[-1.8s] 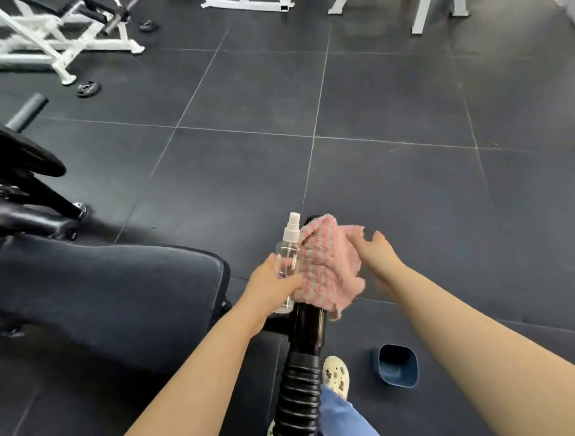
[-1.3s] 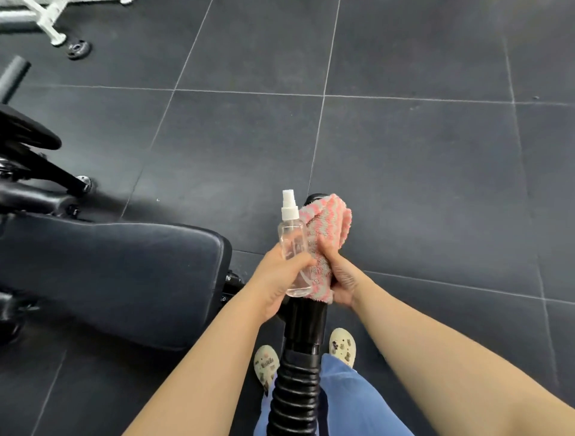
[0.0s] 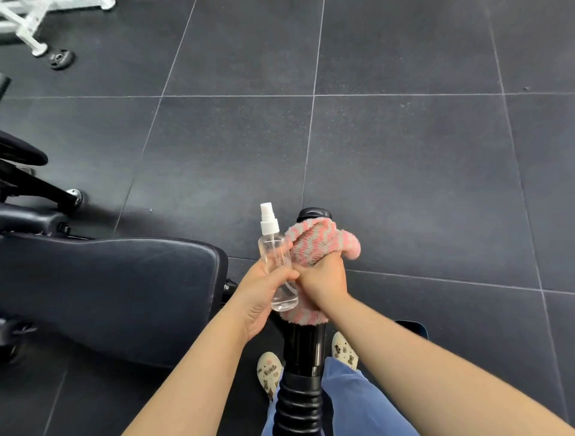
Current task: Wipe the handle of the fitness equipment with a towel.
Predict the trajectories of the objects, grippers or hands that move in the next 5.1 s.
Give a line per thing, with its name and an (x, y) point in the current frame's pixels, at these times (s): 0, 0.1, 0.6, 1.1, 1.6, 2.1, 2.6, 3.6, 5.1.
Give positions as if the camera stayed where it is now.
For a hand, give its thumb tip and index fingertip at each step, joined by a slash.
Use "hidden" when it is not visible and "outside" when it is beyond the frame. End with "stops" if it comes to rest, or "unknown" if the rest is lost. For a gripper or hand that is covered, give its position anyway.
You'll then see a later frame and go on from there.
pink and grey striped towel: (317, 254) (316, 254) (315, 242) (314, 232) (315, 243) (320, 244) (304, 246) (321, 277) (318, 261)
clear spray bottle with white nozzle: (277, 263) (282, 256) (284, 256) (288, 247) (285, 242) (285, 239) (263, 246) (274, 256) (352, 266)
left hand: (299, 274)/(302, 240) (303, 270)/(306, 238) (306, 265)/(309, 242) (310, 259)/(313, 232) (308, 251)/(308, 230) (307, 246)/(307, 226) (285, 254)/(284, 236) (294, 275)/(295, 243) (328, 253)/(328, 253)
right hand: (283, 265)/(309, 249) (287, 257)/(300, 241) (292, 248)/(316, 231) (294, 236)/(318, 223) (298, 226)/(306, 220) (290, 220)/(302, 219) (303, 213)/(307, 218) (322, 265)/(349, 243) (331, 257)/(323, 257)

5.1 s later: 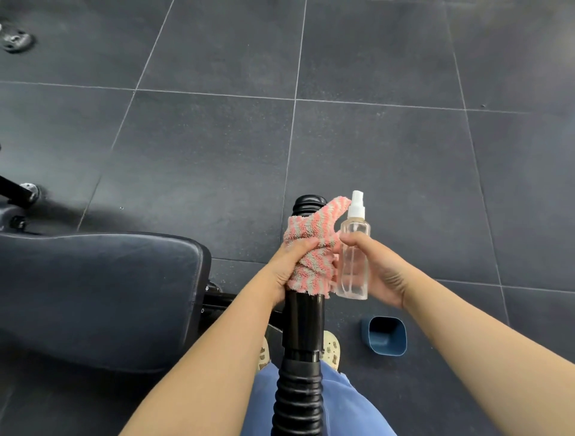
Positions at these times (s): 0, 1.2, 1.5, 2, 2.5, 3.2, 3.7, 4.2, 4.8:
pink and grey striped towel: (314, 250) (318, 235) (314, 231) (321, 231) (315, 236) (318, 231) (314, 232) (306, 235) (303, 237)
clear spray bottle with white nozzle: (354, 250) (358, 232) (351, 225) (354, 228) (353, 224) (352, 238) (344, 233) (354, 234) (346, 239)
left hand: (327, 240)/(323, 243) (306, 224)/(283, 206) (318, 189)/(319, 215) (325, 197)/(311, 190) (331, 204)/(319, 213) (324, 195)/(319, 205) (317, 187)/(308, 198) (292, 211)/(313, 234) (298, 208)/(317, 228)
right hand: (335, 240)/(324, 242) (343, 223)/(336, 233) (335, 211)/(330, 222) (339, 216)/(337, 224) (340, 211)/(332, 224) (333, 228)/(333, 231) (323, 221)/(321, 222) (337, 223)/(322, 221) (329, 227)/(329, 230)

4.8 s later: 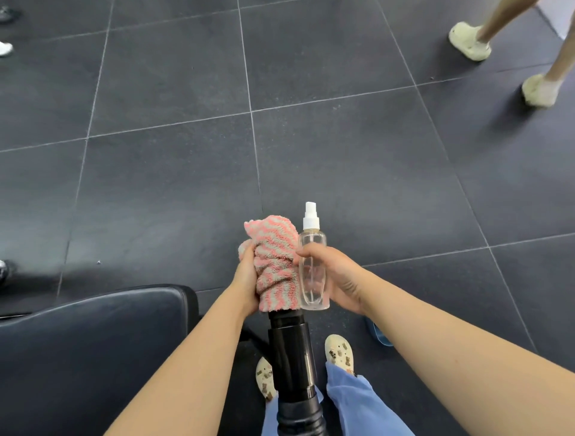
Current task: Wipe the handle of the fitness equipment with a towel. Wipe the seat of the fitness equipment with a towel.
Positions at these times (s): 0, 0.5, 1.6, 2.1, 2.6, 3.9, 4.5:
pink and grey striped towel: (275, 263) (273, 264) (276, 248) (284, 270) (222, 339) outside outside
clear spray bottle with white nozzle: (313, 261) (309, 270) (402, 254) (381, 244) (305, 278) outside outside
left hand: (263, 236)/(287, 250) (252, 269)/(273, 285) (285, 295)/(279, 283) (320, 325)/(301, 321) (243, 290)/(239, 293) outside outside
right hand: (293, 252)/(293, 257) (287, 264)/(287, 268) (383, 241)/(385, 244) (354, 238)/(355, 237) (265, 287)/(269, 284) outside outside

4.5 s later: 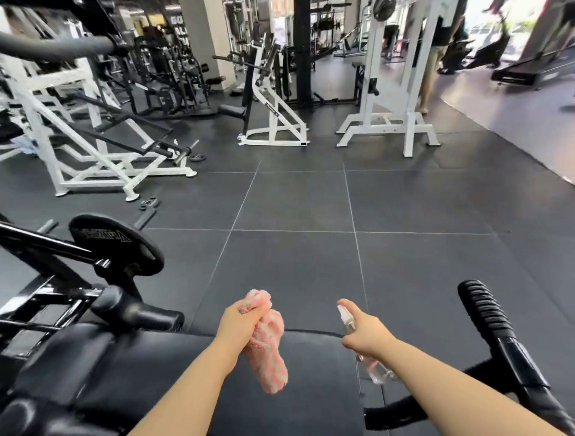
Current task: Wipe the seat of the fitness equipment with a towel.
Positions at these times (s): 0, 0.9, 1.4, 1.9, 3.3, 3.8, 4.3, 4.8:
pink and grey striped towel: (265, 342) (214, 348) (209, 368) (189, 383) outside (10, 417) (56, 434) (160, 426)
clear spray bottle with white nozzle: (364, 346) (322, 386) (342, 398) (322, 384) (63, 356) (75, 369) (169, 384) hidden
left hand: (269, 299)/(269, 305) (229, 308)/(229, 310) (223, 329)/(225, 329) (201, 340)/(201, 342) outside/(2, 373) (15, 378)/(20, 379) (63, 391)/(65, 391) (170, 383)/(171, 384)
right hand: (351, 341)/(337, 302) (330, 361)/(331, 322) (346, 371)/(344, 331) (328, 362)/(326, 324) (79, 318)/(83, 336) (80, 342)/(88, 360) (168, 346)/(176, 368) (280, 380)/(296, 408)

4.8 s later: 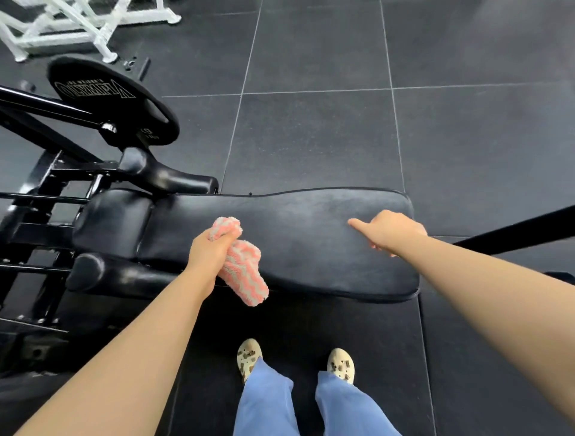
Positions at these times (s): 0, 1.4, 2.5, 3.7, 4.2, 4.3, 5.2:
pink and grey striped towel: (241, 265) (192, 251) (225, 213) (390, 228) (383, 230) (380, 231) (377, 217)
clear spray bottle with white nozzle: hidden (174, 201) (132, 199) hidden hidden hidden hidden
left hand: (242, 228)/(241, 229) (188, 229)/(187, 228) (214, 192)/(223, 195) (365, 217)/(340, 200) (374, 214)/(374, 192) (384, 218)/(386, 198) (384, 194)/(380, 181)
right hand: (361, 223)/(379, 247) (181, 200)/(179, 196) (229, 204)/(227, 216) (435, 197)/(438, 202) (400, 219)/(405, 205) (391, 217)/(398, 204) (389, 193)/(394, 184)

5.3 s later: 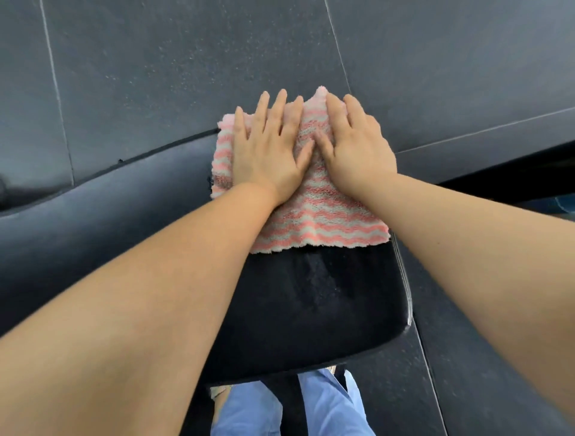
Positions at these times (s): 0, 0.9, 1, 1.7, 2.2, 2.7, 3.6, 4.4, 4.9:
pink and grey striped towel: (305, 177) (336, 297) (337, 307) (293, 301) (222, 290) (199, 214) (215, 197) (239, 174) (331, 155)
left hand: (307, 137)/(295, 95) (375, 328)/(358, 278) (376, 340)/(363, 291) (274, 313)/(268, 268) (212, 283)/(192, 242) (185, 185)/(169, 143) (182, 133)/(188, 158) (234, 139)/(238, 155) (332, 108)/(330, 131)
right hand: (318, 129)/(330, 92) (379, 314)/(412, 271) (377, 327)/(412, 284) (281, 284)/(339, 260) (218, 256)/(252, 215) (188, 164)/(209, 119) (189, 131)/(212, 155) (237, 145)/(238, 159) (349, 141)/(344, 152)

